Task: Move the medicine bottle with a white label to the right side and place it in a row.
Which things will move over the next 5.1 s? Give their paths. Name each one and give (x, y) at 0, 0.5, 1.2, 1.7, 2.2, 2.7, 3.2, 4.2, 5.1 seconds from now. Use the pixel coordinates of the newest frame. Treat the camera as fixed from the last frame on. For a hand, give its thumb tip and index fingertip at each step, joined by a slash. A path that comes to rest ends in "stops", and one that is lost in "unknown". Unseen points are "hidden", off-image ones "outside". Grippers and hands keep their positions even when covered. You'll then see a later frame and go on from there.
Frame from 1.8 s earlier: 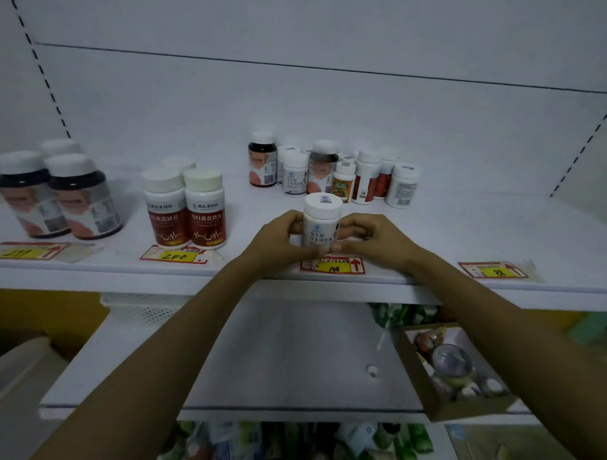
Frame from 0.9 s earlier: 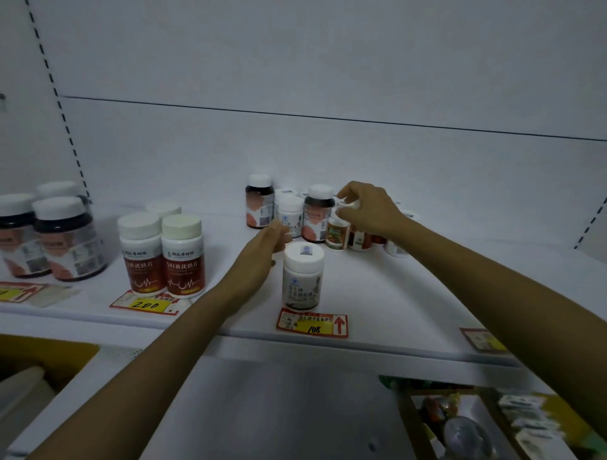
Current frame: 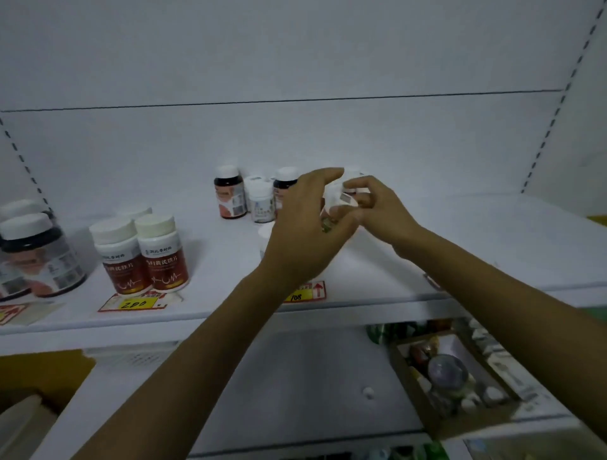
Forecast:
small bottle with orange and green label: (337, 211) (445, 234) (435, 244) (438, 247) stops
white bottle with white label: (370, 203) (370, 203) (370, 203) (370, 203) (370, 203) (371, 204) (373, 184) (529, 185) (470, 234)
left hand: (360, 207)/(340, 168) (453, 249)/(429, 223) (441, 269)/(417, 245) (431, 259)/(422, 240) (384, 224)/(384, 210) (378, 218)/(363, 200) (385, 198)/(363, 181) (554, 208)/(522, 162) (480, 256)/(408, 220)
right hand: (334, 206)/(342, 188) (457, 218)/(454, 194) (435, 265)/(430, 237) (460, 219)/(439, 213) (399, 190)/(396, 180) (368, 212)/(373, 201) (384, 185)/(373, 184) (555, 193)/(509, 188) (484, 248)/(472, 221)

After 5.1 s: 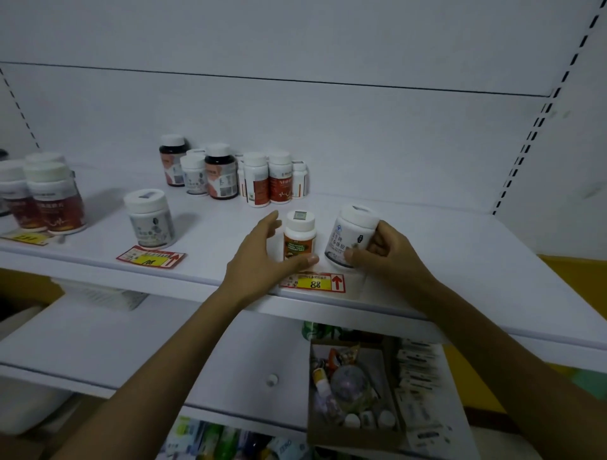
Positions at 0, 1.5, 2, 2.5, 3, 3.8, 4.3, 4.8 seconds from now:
white bottle with white label: (351, 236) (183, 220) stops
dark bottle with pink label: (221, 172) (221, 172) (221, 172) (218, 174) (143, 137) (22, 230) outside outside
left hand: (314, 256)/(282, 209) (156, 236)/(156, 197) (108, 175)/(154, 183) (140, 183)/(163, 188) (114, 166)/(123, 157) outside/(24, 242) outside outside
right hand: (345, 251)/(351, 222) (174, 208)/(180, 197) (173, 160)/(188, 158) (204, 153)/(208, 139) (126, 122)/(131, 90) (23, 170)/(43, 155) outside outside

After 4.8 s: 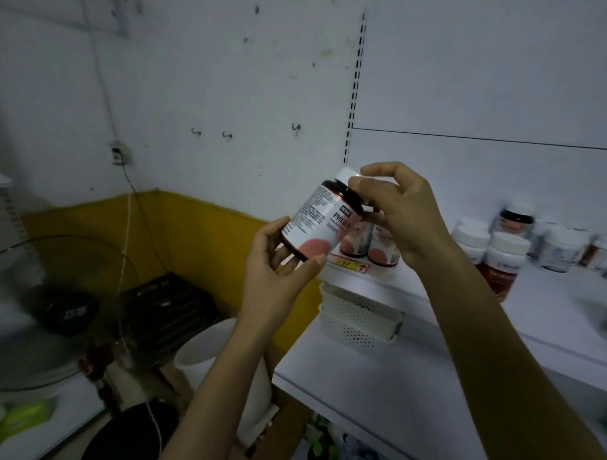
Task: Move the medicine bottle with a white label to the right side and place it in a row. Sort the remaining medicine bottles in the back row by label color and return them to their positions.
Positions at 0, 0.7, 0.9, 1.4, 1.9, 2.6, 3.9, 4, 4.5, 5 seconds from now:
dark bottle with pink label: (324, 217) (417, 176) (407, 201) (398, 213) stops
white bottle with white label: (559, 249) (559, 249) (559, 249) (559, 249) (559, 249) (559, 249) (559, 249) (560, 250) (553, 257) outside
left hand: (323, 259)/(295, 218) (338, 177)/(337, 171) (340, 186)/(344, 188) (348, 198)/(370, 202) (347, 201)/(363, 206) (339, 184)/(342, 171) (582, 229)/(582, 211) (579, 227)/(578, 211) (587, 230)/(583, 214) outside
right hand: (352, 178)/(358, 171) (409, 147)/(429, 140) (395, 182)/(414, 177) (401, 174)/(406, 188) (426, 208)/(405, 211) (415, 194)/(418, 194) (581, 234)/(592, 219) (570, 237)/(579, 220) (552, 239)/(559, 230) outside

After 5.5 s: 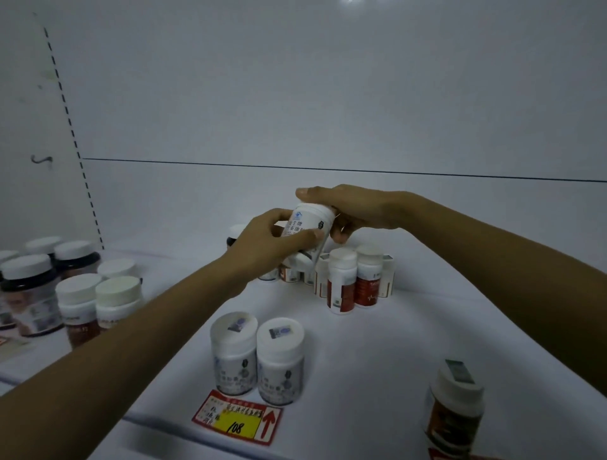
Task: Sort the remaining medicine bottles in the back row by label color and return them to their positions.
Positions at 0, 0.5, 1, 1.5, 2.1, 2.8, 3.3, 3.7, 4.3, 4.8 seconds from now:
white bottle with white label: (305, 234) (300, 222) (255, 261) (258, 305) stops
white bottle with white label: hidden hidden hidden (247, 263) (247, 263) (259, 259) (259, 260) (240, 226) (284, 205) (322, 220)
left hand: (317, 229)/(304, 216) (304, 224)/(290, 202) (257, 271)/(250, 247) (236, 300)/(248, 302) (227, 276)/(248, 279) (248, 282)/(256, 281) (249, 283)/(253, 277) (233, 255)/(228, 244) (276, 220)/(282, 224) (316, 237)/(300, 235)
right hand: (297, 191)/(302, 228) (300, 182)/(301, 208) (242, 239)/(250, 239) (236, 296)/(248, 290) (242, 263)/(251, 270) (252, 255)/(256, 229) (259, 264)/(259, 238) (241, 224)/(251, 203) (296, 180)/(287, 187) (333, 200)/(321, 192)

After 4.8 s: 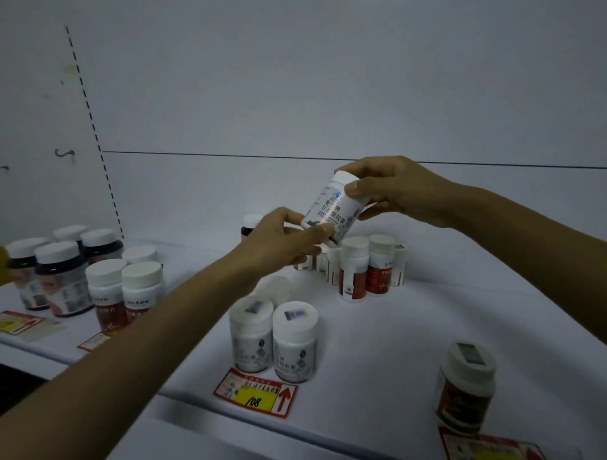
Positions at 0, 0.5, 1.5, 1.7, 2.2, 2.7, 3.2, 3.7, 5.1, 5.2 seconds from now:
white bottle with white label: (336, 209) (316, 298) (312, 301) stops
white bottle with red label: (354, 269) (354, 269) (354, 269) (353, 273) (352, 235) (307, 189) (2, 336) outside (135, 207) (148, 226)
left hand: (330, 225)/(313, 224) (324, 303)/(315, 276) (355, 258)/(355, 247) (355, 251)/(354, 242) (359, 239)/(339, 205) (328, 224)/(301, 178) outside/(29, 316) outside (78, 270)/(134, 222) (102, 283)/(154, 242)
right hand: (346, 189)/(334, 181) (301, 289)/(304, 264) (356, 270)/(349, 228) (351, 266)/(345, 238) (347, 213)/(353, 197) (330, 148)/(327, 151) outside/(71, 330) outside (124, 189)/(149, 166) (139, 211)/(162, 190)

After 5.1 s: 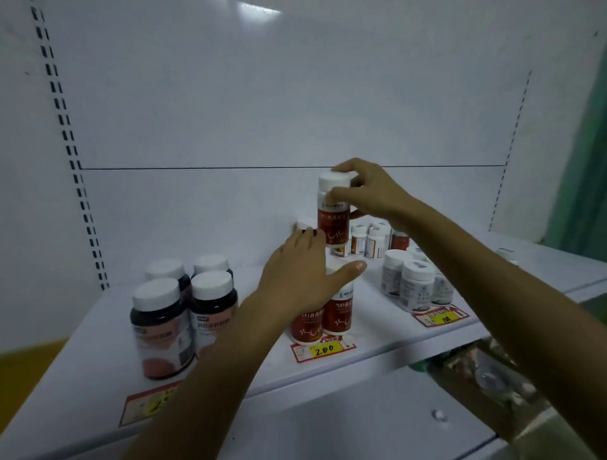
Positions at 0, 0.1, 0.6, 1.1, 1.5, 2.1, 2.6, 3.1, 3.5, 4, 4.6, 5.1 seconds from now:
white bottle with red label: (334, 210) (329, 227) (323, 256) (323, 256) (323, 256) (323, 256) (323, 256) (323, 256) (323, 256) (323, 256) hidden hidden
dark bottle with pink label: (303, 229) (303, 229) (303, 229) (303, 229) (303, 229) (303, 229) (307, 240) (298, 213) (309, 169) (266, 184) (132, 184) (165, 253)
left hand: (362, 261)/(328, 224) (359, 273)/(324, 242) (342, 277)/(317, 245) (338, 275)/(320, 247) (338, 275)/(319, 251) (340, 259)/(318, 243) (317, 238)/(297, 215) (313, 223)/(296, 212) (320, 191)/(283, 180) (276, 207)/(216, 184) (125, 210)/(105, 177) (127, 243)/(147, 240)
right hand: (329, 194)/(333, 173) (325, 214)/(328, 195) (319, 258)/(317, 253) (322, 239)/(315, 245) (334, 232)/(319, 246) (330, 216)/(319, 230) (293, 227)/(302, 216) (296, 191)/(297, 181) (310, 117)/(307, 121) (273, 126)/(264, 130) (129, 152)/(139, 132) (144, 229)/(153, 219)

